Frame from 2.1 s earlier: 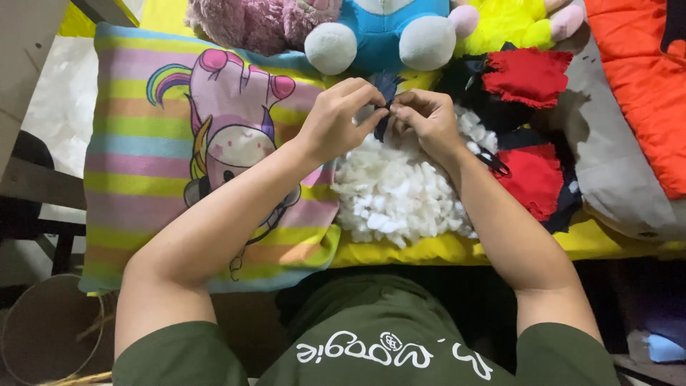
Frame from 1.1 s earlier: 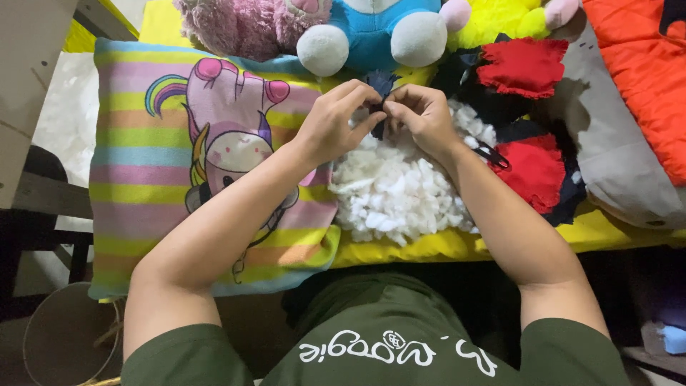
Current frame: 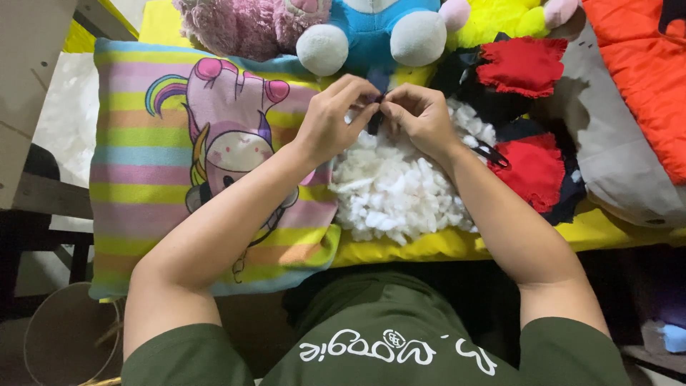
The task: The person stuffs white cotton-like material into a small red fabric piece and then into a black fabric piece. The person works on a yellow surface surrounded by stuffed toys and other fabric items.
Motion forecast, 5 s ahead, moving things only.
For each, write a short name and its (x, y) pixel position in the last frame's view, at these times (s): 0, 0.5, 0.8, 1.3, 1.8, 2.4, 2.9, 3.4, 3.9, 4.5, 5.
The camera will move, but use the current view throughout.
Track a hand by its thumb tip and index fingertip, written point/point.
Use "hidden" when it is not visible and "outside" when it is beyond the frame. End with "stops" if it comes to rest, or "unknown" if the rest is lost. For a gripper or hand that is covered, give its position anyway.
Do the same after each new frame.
left hand: (376, 103)/(377, 95) (371, 102)/(373, 98) (372, 109)/(374, 106) (368, 105)/(369, 105) (368, 105)/(364, 108) (372, 106)/(365, 107) (372, 103)/(367, 108) (371, 105)/(368, 108) (372, 107)/(367, 109) (372, 109)/(366, 107) (373, 109)/(373, 102)
right hand: (382, 106)/(379, 105) (383, 105)/(377, 97) (376, 114)/(381, 74) (381, 105)/(373, 100) (385, 100)/(379, 99) (380, 106)/(383, 117) (380, 106)/(379, 109) stops

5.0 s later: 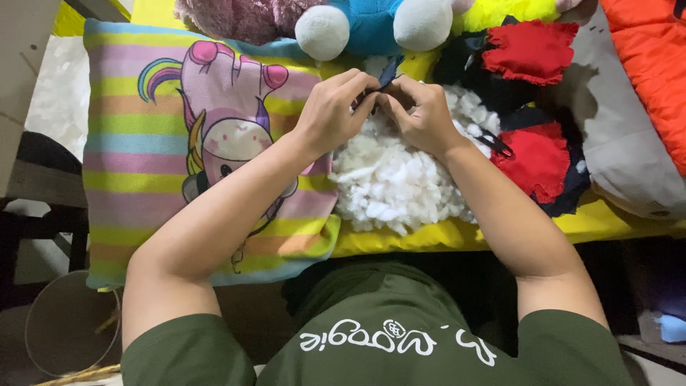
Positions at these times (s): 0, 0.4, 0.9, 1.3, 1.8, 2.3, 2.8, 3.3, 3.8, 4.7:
left hand: (375, 95)/(374, 88) (374, 93)/(370, 90) (376, 97)/(370, 95) (376, 100)/(371, 94) (375, 99)/(371, 95) (382, 105)/(368, 103) (380, 95)/(378, 91) (381, 94)/(372, 96) stops
right hand: (379, 97)/(380, 97) (382, 95)/(390, 103) (384, 93)/(393, 106) (384, 94)/(399, 108) (384, 91)/(388, 75) (397, 104)/(381, 84) (390, 97)/(388, 90) (392, 97)/(390, 79) (390, 97)/(384, 90) (386, 99)/(383, 90)

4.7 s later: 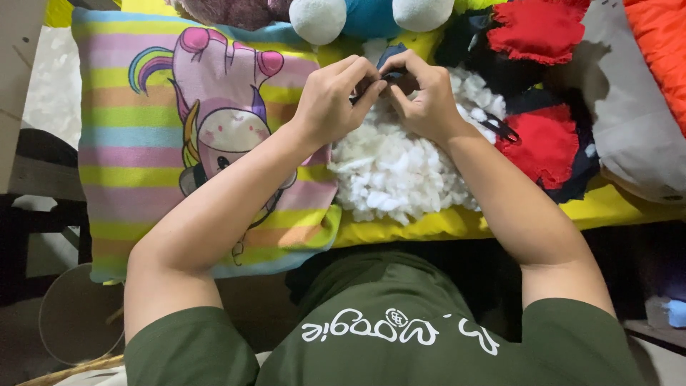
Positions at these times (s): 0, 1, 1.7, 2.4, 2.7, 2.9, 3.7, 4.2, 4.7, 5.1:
left hand: (381, 82)/(371, 82) (377, 84)/(379, 71) (371, 81)/(368, 78) (373, 87)/(368, 84) (375, 89)/(369, 85) (372, 91)/(369, 85) stops

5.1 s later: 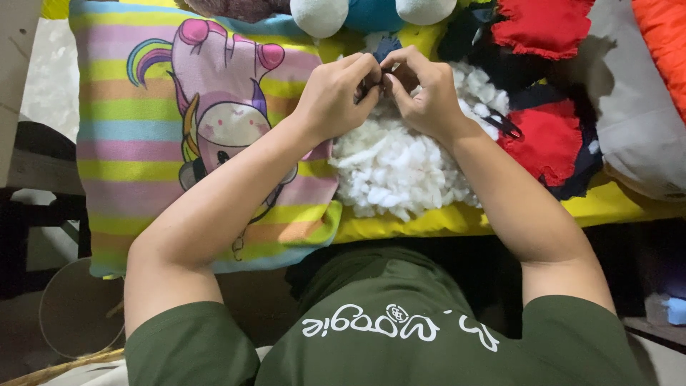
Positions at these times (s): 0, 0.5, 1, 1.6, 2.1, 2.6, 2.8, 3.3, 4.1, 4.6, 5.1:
small dark navy-black fabric piece: (384, 55) (384, 54) (384, 55) (384, 54) (385, 55) (387, 69) stops
left hand: (375, 89)/(371, 80) (374, 88)/(370, 81) (374, 87)/(371, 81) (374, 88)/(371, 81) (374, 87)/(371, 82) (370, 76)/(373, 71) (372, 78)/(372, 72) (379, 72)/(380, 67) (376, 68)/(377, 62) (375, 65)/(377, 60) (380, 73)/(379, 71)
right hand: (386, 75)/(381, 67) (387, 75)/(382, 67) (388, 76)/(382, 69) (387, 76)/(382, 70) (386, 76)/(382, 70) (385, 75)/(385, 63) (391, 77)/(393, 53) (391, 73)/(389, 66) (402, 68)/(401, 45) (405, 58)/(405, 51) (391, 72)/(386, 64)

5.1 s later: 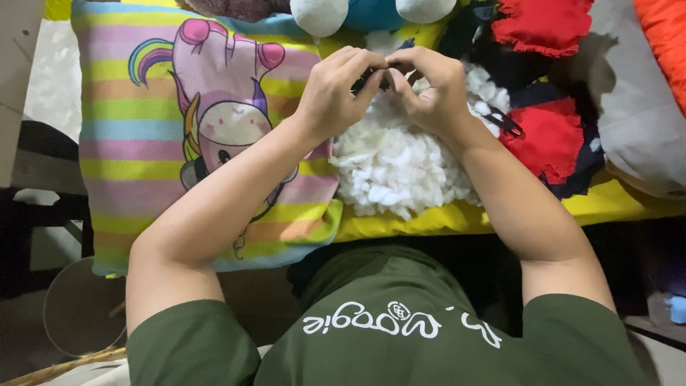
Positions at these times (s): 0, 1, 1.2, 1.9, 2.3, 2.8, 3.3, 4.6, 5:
small dark navy-black fabric piece: (389, 69) (384, 87) (383, 77) (373, 66) (381, 66) (376, 59) (379, 72) stops
left hand: (380, 71)/(379, 69) (384, 68)/(398, 55) (378, 63)/(378, 63) (393, 77)/(383, 52) (373, 59)/(377, 50) (376, 64)/(369, 50) (376, 70)/(377, 55) (383, 76)/(384, 75) (376, 66)/(380, 64)
right hand: (391, 70)/(386, 62) (396, 65)/(415, 70) (396, 59)/(417, 38) (405, 76)/(397, 56) (390, 59)/(396, 51) (373, 73)/(386, 58) (391, 76)/(387, 60) (400, 72)/(397, 70) (382, 72)/(388, 67)

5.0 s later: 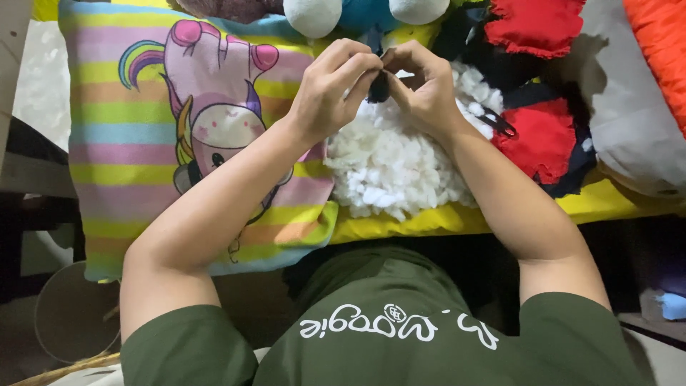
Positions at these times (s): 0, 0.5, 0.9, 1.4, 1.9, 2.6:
small dark navy-black fabric piece: (378, 75) (383, 76) (383, 76) (381, 72) (378, 62) (357, 52)
left hand: (371, 67)/(375, 65) (379, 68)/(374, 62) (377, 66)/(375, 63) (372, 62)/(370, 64) (370, 62)/(369, 60) (339, 37)/(347, 28)
right hand: (378, 73)/(383, 67) (387, 64)/(383, 69) (388, 63)/(391, 71) (390, 58)/(389, 65) (387, 69)/(382, 66) (374, 74)/(395, 27)

